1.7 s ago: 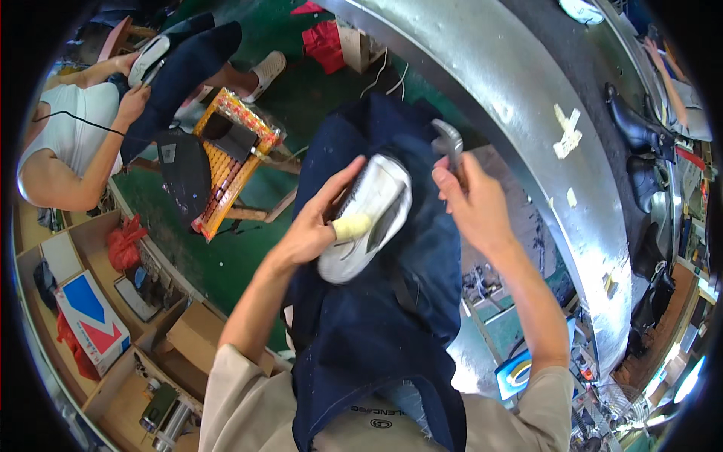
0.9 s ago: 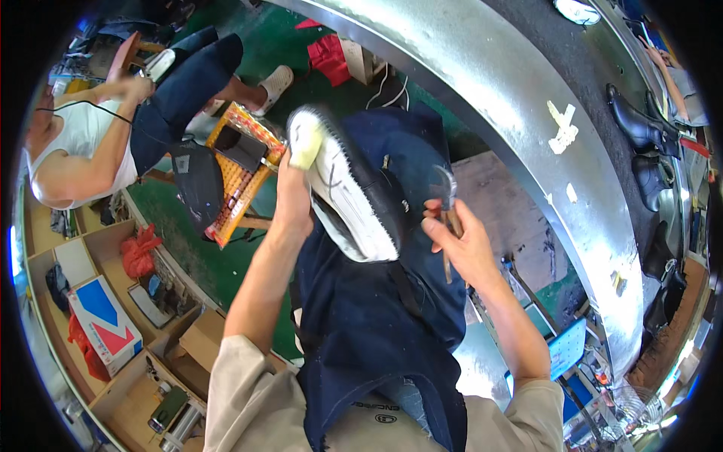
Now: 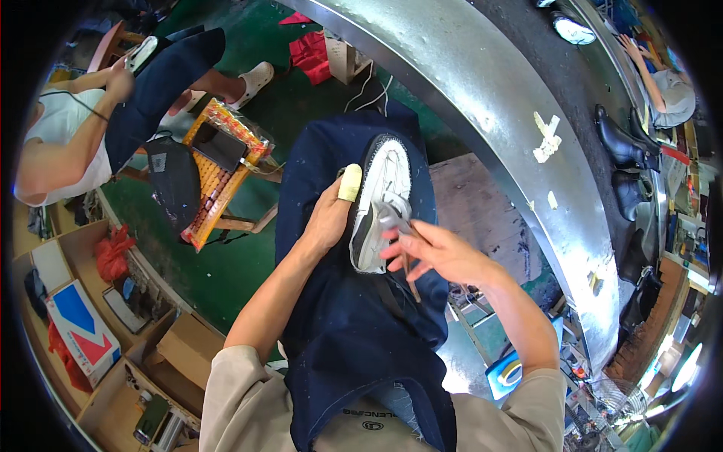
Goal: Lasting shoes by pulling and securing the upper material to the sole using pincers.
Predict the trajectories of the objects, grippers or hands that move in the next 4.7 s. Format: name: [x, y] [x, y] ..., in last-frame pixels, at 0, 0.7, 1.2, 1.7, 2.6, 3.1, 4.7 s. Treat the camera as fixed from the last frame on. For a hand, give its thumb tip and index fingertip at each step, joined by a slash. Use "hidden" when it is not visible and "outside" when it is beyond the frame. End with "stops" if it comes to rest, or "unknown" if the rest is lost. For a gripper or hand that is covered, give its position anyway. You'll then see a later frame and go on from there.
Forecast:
black ankle boot with white insole: [381, 203] [392, 205] [384, 204] [364, 202] [373, 204] [370, 209] [377, 211]
metal lasting pincers: [399, 241] [407, 219] [397, 217] [389, 209] [397, 243] [409, 266] [394, 209]
left hand: [353, 174]/[369, 179] [365, 184]/[371, 159] [369, 201]/[363, 168] [364, 216]/[339, 179] [371, 213]/[340, 181] [366, 231]/[333, 186] [361, 193]/[364, 170]
right hand: [399, 229]/[396, 245] [406, 230]/[418, 221] [394, 232]/[412, 228] [384, 227]/[390, 238] [403, 256]/[417, 254] [397, 258]/[404, 282] [398, 222]/[409, 228]

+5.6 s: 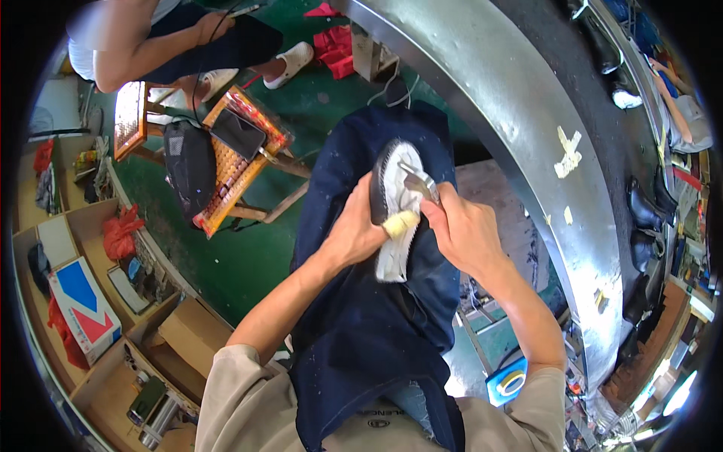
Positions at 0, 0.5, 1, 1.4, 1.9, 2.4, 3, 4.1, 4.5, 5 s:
black ankle boot with white insole: [396, 209] [391, 214] [364, 205] [383, 209] [375, 210] [421, 192] [632, 206] [638, 213] stops
metal lasting pincers: [424, 188] [461, 210] [479, 208] [547, 155] [555, 175] stops
black ankle boot with white insole: hidden hidden hidden hidden hidden [598, 16] [598, 16] [596, 68] [423, 188] [383, 230]
left hand: [410, 218]/[381, 171] [349, 174]/[382, 177] [335, 176]/[379, 183] [356, 177]/[390, 192] [343, 182]/[379, 189] [340, 152]/[363, 147] [293, 192]/[302, 186] [336, 182]/[339, 174] [390, 141]/[422, 156] [362, 190]/[382, 190]
right hand: [419, 204]/[434, 202] [460, 207]/[445, 216] [482, 203]/[470, 206] [526, 188]/[533, 169] [379, 281]/[409, 220] [440, 254]/[460, 206] [628, 194]/[632, 203] [636, 127]/[616, 121] [456, 99]/[457, 106] [394, 256]/[392, 247]

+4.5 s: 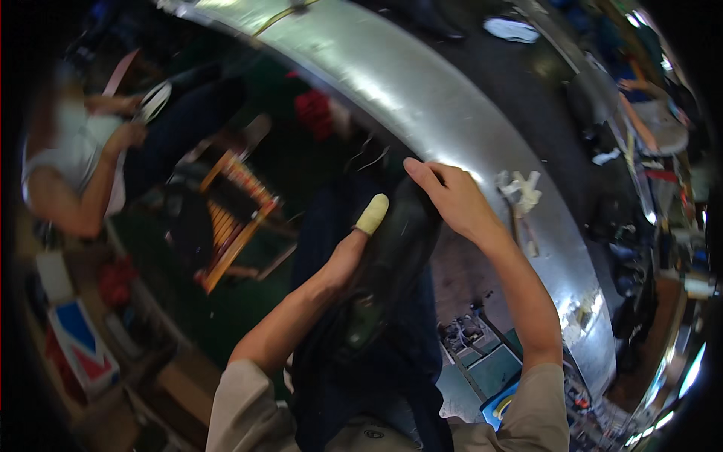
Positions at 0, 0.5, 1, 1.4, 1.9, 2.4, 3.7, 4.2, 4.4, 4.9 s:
metal lasting pincers: [520, 217] [520, 217] [520, 217] [520, 217] [515, 200] [396, 288] [387, 252] [388, 289] [370, 310] [394, 306]
black ankle boot with white insole: [393, 254] [364, 290] [369, 298] [366, 289] [370, 279] [378, 280] [372, 282] [369, 280] [373, 281] [386, 278]
left hand: [365, 209]/[396, 216] [345, 250]/[364, 247] [350, 255]/[361, 251] [347, 246]/[361, 247] [319, 210]/[360, 200] [364, 255]/[366, 223] [361, 251]/[372, 224] [343, 269]/[344, 247] [351, 266]/[355, 245] [355, 286]/[367, 281]
right hand: [420, 166]/[423, 168] [377, 309]/[374, 302] [378, 346]/[395, 340] [371, 329]/[384, 328] [518, 216]/[527, 202] [404, 286]/[386, 285] [386, 272]/[394, 264] [398, 296]/[405, 294] [398, 315]/[399, 310] [412, 319]/[419, 316]

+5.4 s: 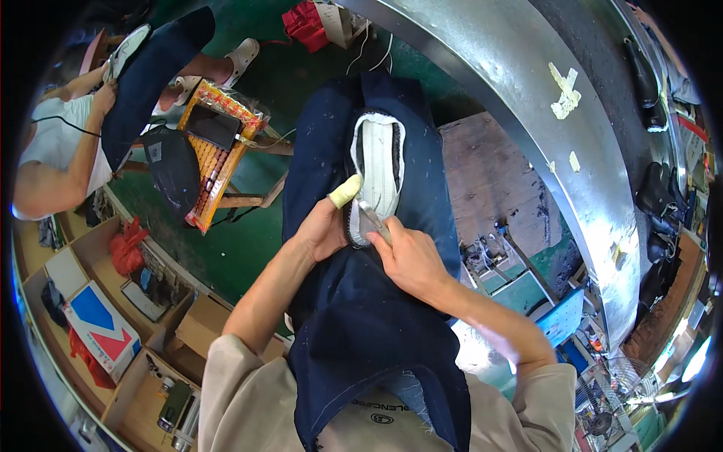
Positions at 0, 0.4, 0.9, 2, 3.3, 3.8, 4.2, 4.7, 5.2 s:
metal lasting pincers: [377, 224] [382, 229] [412, 246] [384, 196] [424, 169] [433, 179] [448, 192] [394, 200] [385, 204]
black ankle boot with white insole: [376, 179] [373, 180] [384, 182] [375, 201] [352, 195] [320, 216] [353, 178] [389, 178] [386, 179]
left hand: [349, 175]/[379, 183] [372, 190]/[382, 196] [372, 205]/[375, 194] [364, 189]/[347, 145] [359, 190]/[325, 140] [261, 209]/[254, 179] [346, 126]/[357, 125] [349, 154]/[367, 137] [353, 170]/[357, 141]
right hand: [369, 235]/[386, 233] [387, 250]/[407, 241] [409, 245]/[407, 260] [381, 222]/[399, 220] [415, 188]/[426, 193] [425, 181]/[425, 193] [431, 215]/[428, 205] [401, 216]/[406, 212] [410, 220]/[421, 211]

